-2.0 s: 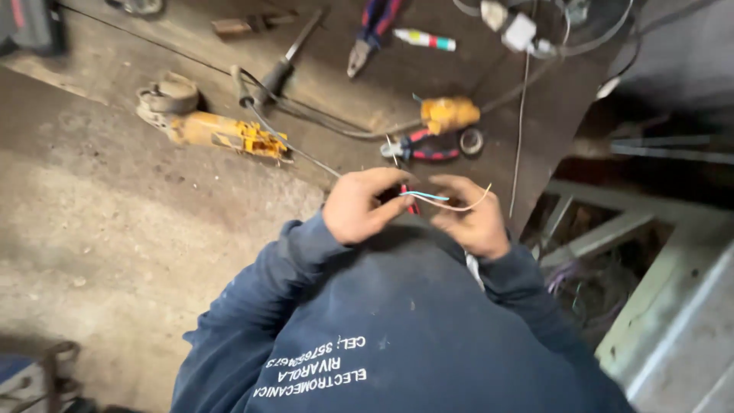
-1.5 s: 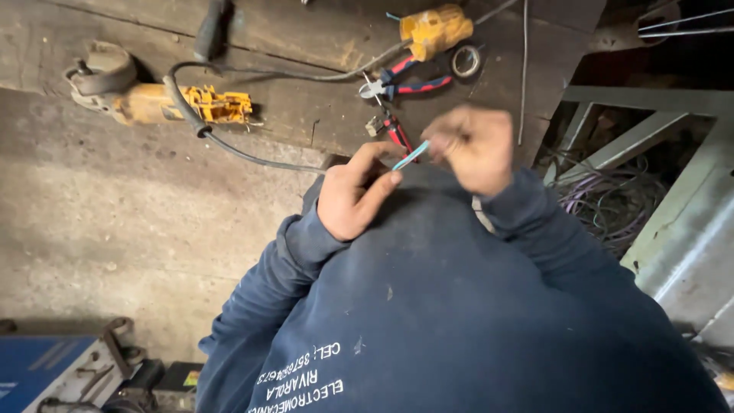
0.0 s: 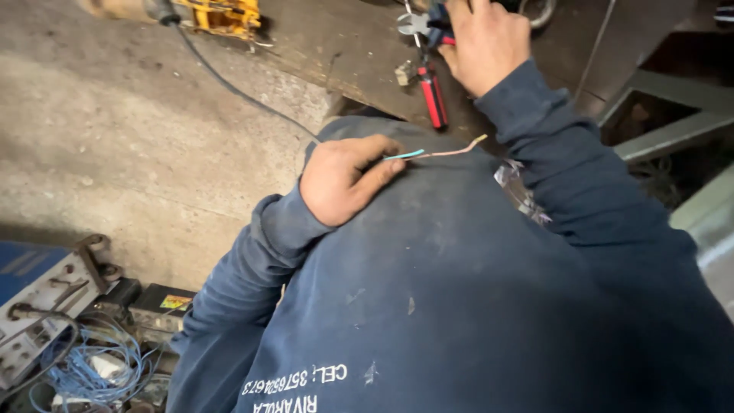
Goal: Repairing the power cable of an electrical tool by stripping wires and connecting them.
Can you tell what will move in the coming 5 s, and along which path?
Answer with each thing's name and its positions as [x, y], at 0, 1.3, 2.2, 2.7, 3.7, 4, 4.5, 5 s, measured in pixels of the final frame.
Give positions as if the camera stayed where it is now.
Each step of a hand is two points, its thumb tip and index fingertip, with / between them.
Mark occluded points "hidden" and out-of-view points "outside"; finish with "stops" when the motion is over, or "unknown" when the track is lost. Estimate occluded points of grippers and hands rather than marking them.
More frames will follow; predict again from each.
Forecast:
grey power cable with blue and brown wires: [270, 111] [276, 100] [285, 101] [291, 100] [324, 84] [307, 85] [303, 83] [319, 73]
red and blue cutting pliers: [436, 25] [443, 130] [435, 133] [499, 80] [485, 89] stops
small grey switch: [405, 75] [405, 75] [405, 75] [405, 75] [405, 75] [405, 75] [384, 85] [405, 107]
left hand: [400, 166]/[396, 158] [402, 145]/[413, 124] [409, 149]/[401, 141] [384, 155]/[385, 139] [393, 173]/[399, 162] [351, 161]/[359, 147] [322, 136]/[311, 126] [334, 123]/[321, 92]
right hand: [443, 46]/[453, 5] [445, 144]/[434, 106] [431, 144]/[425, 115] [496, 97]/[513, 64] [417, 178]/[439, 160] [425, 111]/[433, 99] [384, 101]/[385, 72] [386, 127]/[391, 100]

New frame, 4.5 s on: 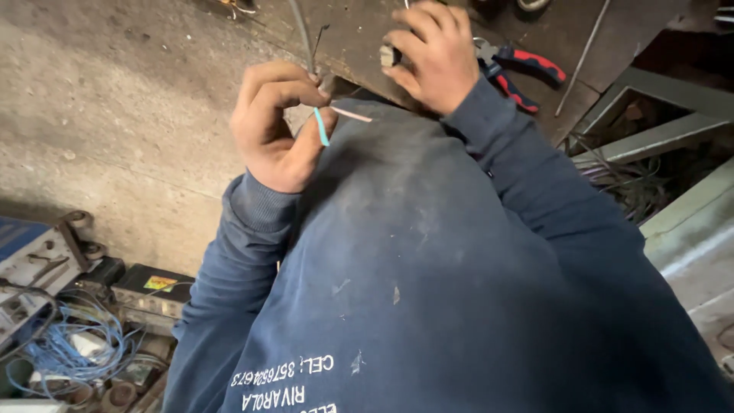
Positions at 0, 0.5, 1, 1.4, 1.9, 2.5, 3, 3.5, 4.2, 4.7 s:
grey power cable with blue and brown wires: [307, 46] [325, 36] [353, 85] [323, 72] [352, 12] [317, 2] [331, 12] [342, 21] [344, 26] [343, 28]
small grey switch: [390, 55] [380, 93] [378, 90] [408, 89] [430, 65] [419, 67] [384, 89] [376, 93] [370, 84] [366, 87]
left hand: [328, 108]/[316, 96] [340, 94]/[327, 58] [344, 95]/[335, 73] [329, 85]/[325, 65] [345, 52]/[345, 41] [299, 7]/outside [318, 3]/[306, 12] [341, 17]/[330, 17] [341, 22]/[327, 30] [340, 22]/[327, 30]
right hand: [392, 72]/[395, 38] [394, 101]/[400, 70] [394, 99]/[402, 68] [414, 97]/[436, 65] [405, 72]/[433, 35] [402, 83]/[415, 46] [392, 96]/[397, 67] [391, 93]/[391, 71] [373, 102]/[394, 64] [385, 98]/[392, 72]

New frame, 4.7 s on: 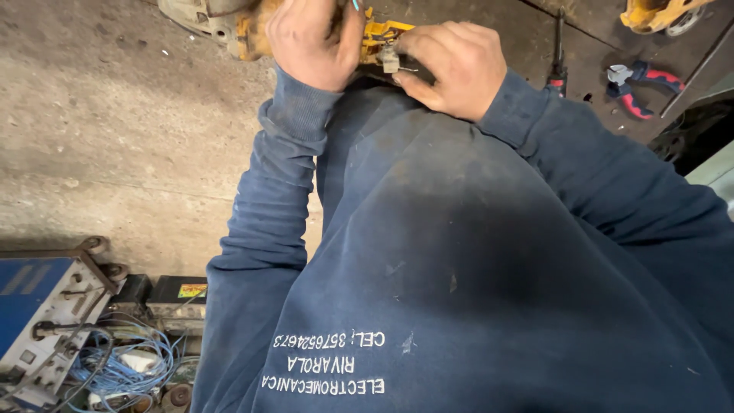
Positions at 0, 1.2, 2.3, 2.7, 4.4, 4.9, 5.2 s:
right hand: [403, 77]/[409, 47] [401, 79]/[409, 51] [399, 79]/[405, 44] [390, 68]/[408, 45] [383, 70]/[388, 21] [396, 72]/[402, 39] [398, 76]/[407, 45]

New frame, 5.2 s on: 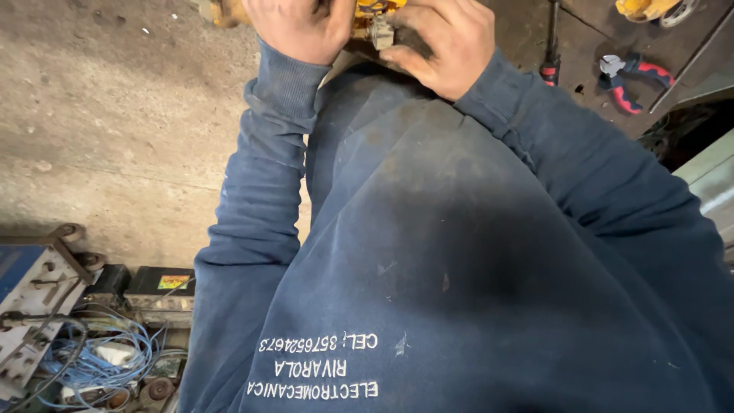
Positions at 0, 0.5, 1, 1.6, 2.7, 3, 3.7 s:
grey power cable with blue and brown wires: hidden outside outside outside [434, 35] [447, 34] [454, 28]
small grey switch: [382, 32] [431, 43] [452, 32] [470, 17] [470, 17] [470, 17] hidden
right hand: [393, 57]/[405, 24] [413, 65]/[443, 36] [419, 57]/[439, 8] [495, 22]/[509, 15] [455, 44]/[468, 17] [462, 46]/[468, 35] [500, 17]/[492, 13]

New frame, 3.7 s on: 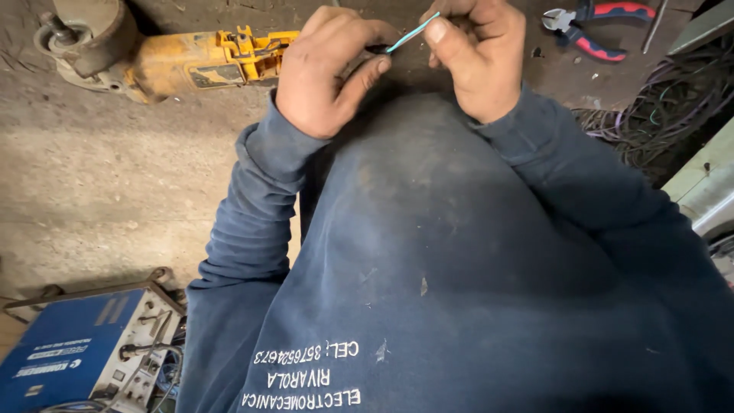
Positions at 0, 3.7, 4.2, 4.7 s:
grey power cable with blue and brown wires: [392, 48] [297, 59] [299, 69] [327, 49]
left hand: [385, 62]/[386, 35] [299, 74]/[288, 56] [303, 82]/[287, 55] [293, 82]/[287, 66]

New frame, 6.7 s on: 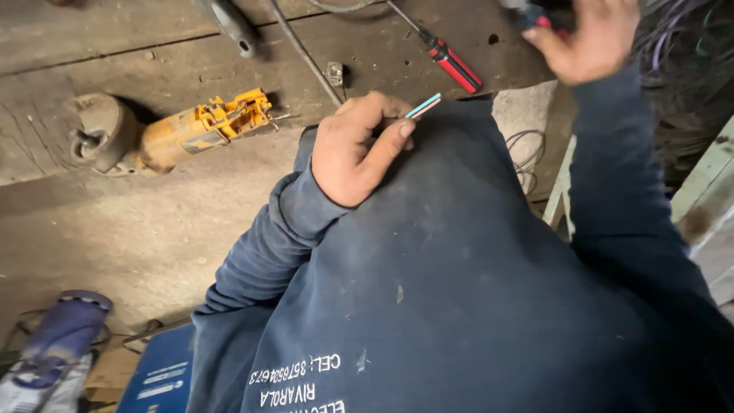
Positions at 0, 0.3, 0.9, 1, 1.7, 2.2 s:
grey power cable with blue and brown wires: [315, 69] [308, 69] [306, 69] [308, 69] [296, 69] [297, 71]
red and blue cutting pliers: [500, 67] [491, 77] [445, 103] [445, 103] [436, 106] [437, 107]
left hand: [407, 126]/[407, 119] [407, 118]/[406, 103] [409, 121]/[400, 110] [409, 121]/[399, 113] [378, 123]/[391, 116] [389, 125]/[398, 112]

